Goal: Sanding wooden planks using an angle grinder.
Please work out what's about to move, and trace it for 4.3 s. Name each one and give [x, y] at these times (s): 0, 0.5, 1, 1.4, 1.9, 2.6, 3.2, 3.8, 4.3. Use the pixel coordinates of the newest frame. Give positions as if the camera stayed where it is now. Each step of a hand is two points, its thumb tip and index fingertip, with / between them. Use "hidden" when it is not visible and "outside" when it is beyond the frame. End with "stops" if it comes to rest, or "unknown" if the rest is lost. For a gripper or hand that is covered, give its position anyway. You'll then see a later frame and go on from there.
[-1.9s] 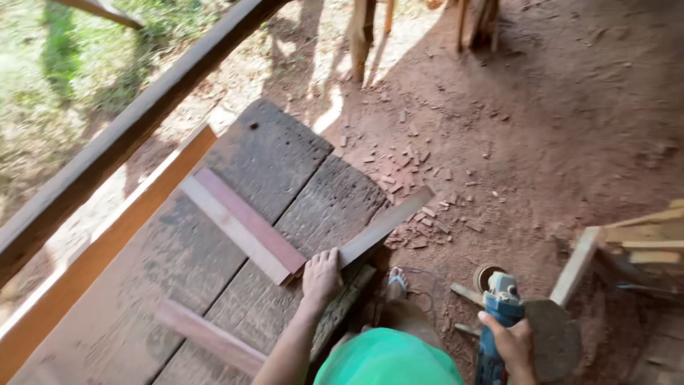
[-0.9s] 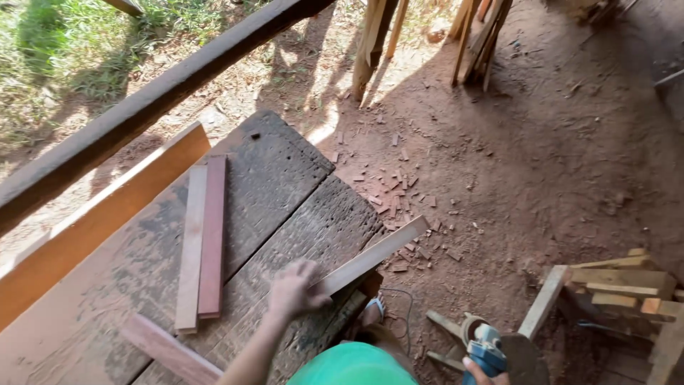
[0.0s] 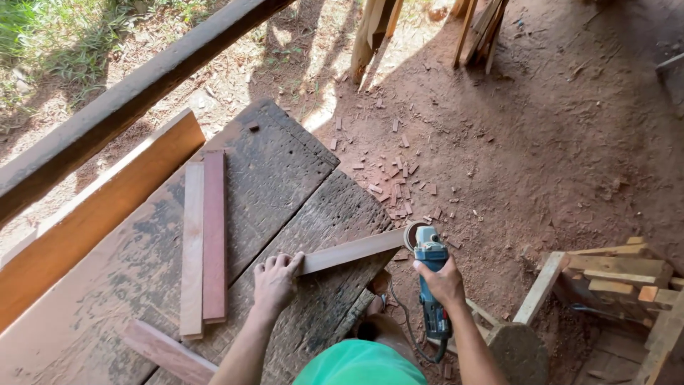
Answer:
blue angle grinder: [432, 276] [382, 279] [405, 283] [441, 284] [444, 283] [395, 289] [464, 280] [448, 263] [408, 257]
light brown wooden plank: [355, 249] [354, 251] [359, 254] [360, 254] [366, 255] [364, 261] [369, 261] [383, 236] [379, 231]
left hand: [294, 281]/[301, 256] [293, 283]/[301, 257] [293, 283]/[301, 257] [296, 284]/[303, 256] [294, 289]/[308, 258] [304, 294]/[310, 266] [304, 298]/[311, 270] [322, 278]/[317, 255] [315, 267]/[313, 244]
right hand: [410, 264]/[434, 255] [363, 280]/[385, 255] [387, 277]/[407, 259] [421, 273]/[442, 263] [430, 272]/[445, 260] [384, 295]/[399, 267] [453, 266]/[462, 259] [435, 248]/[444, 242] [386, 252]/[410, 236]

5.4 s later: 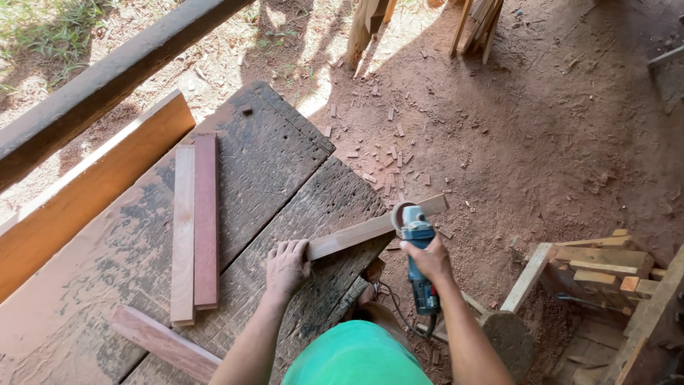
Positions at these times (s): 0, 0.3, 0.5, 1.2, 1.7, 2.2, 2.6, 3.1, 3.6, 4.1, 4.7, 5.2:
blue angle grinder: [420, 253] [449, 247] [451, 242] [372, 261] [344, 277] [326, 283] [356, 266] [398, 246] [352, 263] [328, 276] [400, 228] [445, 201]
light brown wooden plank: [374, 228] [371, 229] [363, 223] [356, 223] [350, 226] [348, 226] [352, 224] [352, 225] [351, 220] [351, 219] [355, 214] [364, 212]
left hand: [308, 265]/[307, 241] [306, 269]/[304, 245] [303, 273]/[295, 250] [302, 281]/[289, 260] [301, 284]/[289, 264] [300, 283]/[287, 264] [301, 280]/[289, 260] [301, 280]/[289, 260] [302, 276]/[288, 257] [304, 275]/[289, 256] stops
right hand: [395, 244]/[418, 229] [426, 234]/[449, 226] [428, 232]/[451, 224] [344, 267]/[370, 237] [320, 286]/[344, 251] [303, 295]/[328, 255] [331, 274]/[356, 242] [376, 239]/[397, 229] [328, 270]/[352, 242] [306, 286]/[329, 250] [375, 228]/[394, 210] [421, 193]/[443, 183]

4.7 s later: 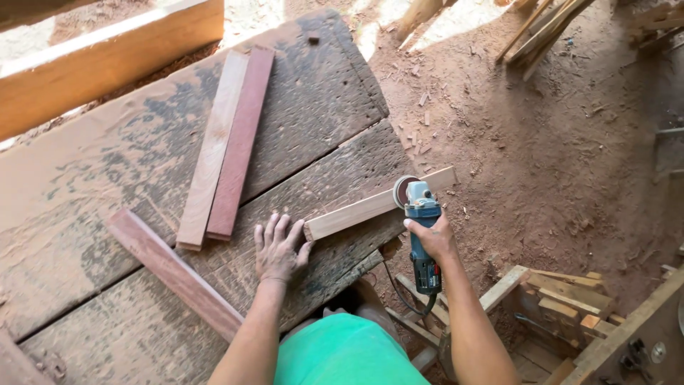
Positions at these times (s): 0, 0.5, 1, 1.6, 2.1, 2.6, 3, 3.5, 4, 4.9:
blue angle grinder: [423, 231] [475, 219] [473, 307] [458, 301] [444, 290] [393, 260] [352, 244] [338, 246] [414, 240] [454, 283]
light brown wooden plank: [381, 203] [387, 203] [386, 191] [382, 190] [376, 192] [378, 194] [379, 196] [374, 199] [369, 201] [382, 186]
left hand: [310, 246]/[301, 222] [312, 245]/[304, 221] [316, 232]/[304, 212] [310, 220]/[294, 206] [314, 215]/[303, 198] [310, 218]/[296, 192] [309, 218]/[304, 198] [305, 222]/[301, 202] [302, 225]/[298, 207] [306, 202]/[310, 201]
right hand: [400, 224]/[420, 212] [456, 204]/[477, 201] [475, 290]/[474, 297] [452, 289]/[460, 288] [437, 279]/[443, 282] [376, 261]/[390, 239] [328, 250]/[354, 214] [312, 253]/[337, 212] [391, 238]/[408, 221] [451, 270]/[458, 273]

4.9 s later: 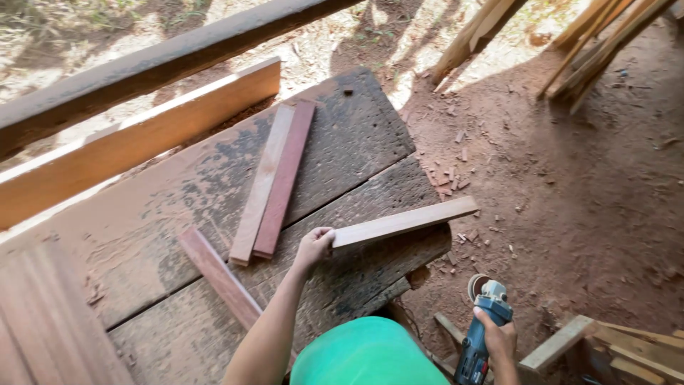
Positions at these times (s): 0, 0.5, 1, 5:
blue angle grinder: [483, 326] [407, 286] [373, 281] [520, 362]
light brown wooden plank: [403, 221] [397, 224] [387, 225] [199, 291]
pale wooden plank: [262, 184] [262, 184] [262, 184] [387, 229]
left hand: [331, 235]/[335, 234] [331, 237]/[337, 238] [331, 237]/[337, 239] [338, 273]/[339, 254]
right hand: [479, 311]/[488, 316] [389, 292]/[406, 266] [361, 291]/[375, 256] [514, 355]/[517, 356]

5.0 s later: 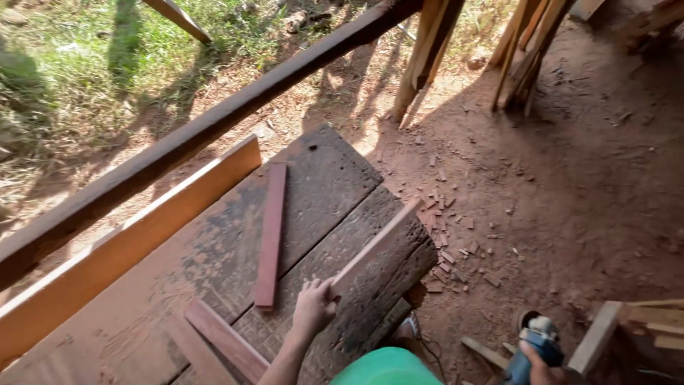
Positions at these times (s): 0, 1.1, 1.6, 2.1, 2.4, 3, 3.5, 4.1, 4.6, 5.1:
blue angle grinder: [533, 349] [471, 270] [445, 282] [414, 294] [457, 276] [504, 270] [470, 273] [407, 289] [366, 301] [353, 303]
pale wooden plank: [373, 247] [388, 259] [390, 257] [387, 259] [392, 257] [396, 256] [401, 251] stops
right hand: [525, 343]/[530, 343] [458, 257]/[468, 255] [420, 274]/[439, 261] [394, 289]/[411, 267] [431, 268]/[450, 257] [483, 248]/[505, 246] [447, 264]/[469, 258] [383, 289]/[409, 268] [343, 306]/[372, 275] [332, 312]/[357, 278]

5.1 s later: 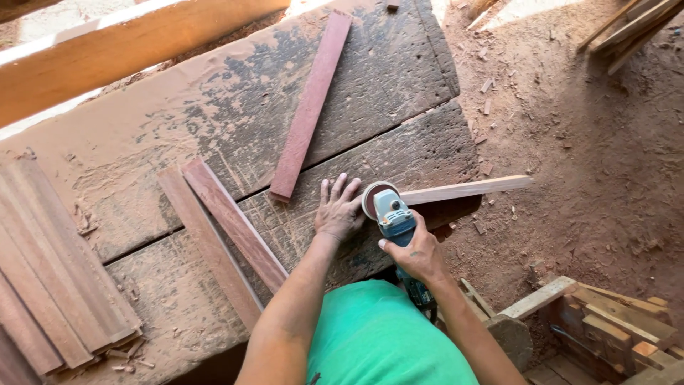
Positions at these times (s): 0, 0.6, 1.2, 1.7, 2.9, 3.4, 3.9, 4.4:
blue angle grinder: [401, 237] [481, 240] [437, 243] [501, 230] [532, 283] [534, 284] [534, 241] [520, 214]
pale wooden plank: [447, 192] [444, 193] [441, 188] [439, 192] [477, 181] [480, 178] [455, 176] [416, 177]
left hand: [366, 215]/[367, 194] [365, 215]/[365, 196] [362, 214]/[364, 194] [364, 216]/[367, 195] [415, 205]/[417, 193] [433, 219]/[433, 191] [391, 210]/[397, 192] [342, 204]/[346, 186]
right hand: [379, 241]/[407, 211] [457, 227]/[479, 219] [417, 237]/[441, 214] [479, 218]/[501, 209] [530, 263]/[531, 264] [532, 266]/[535, 265] [530, 224]/[535, 216] [513, 198]/[519, 197]

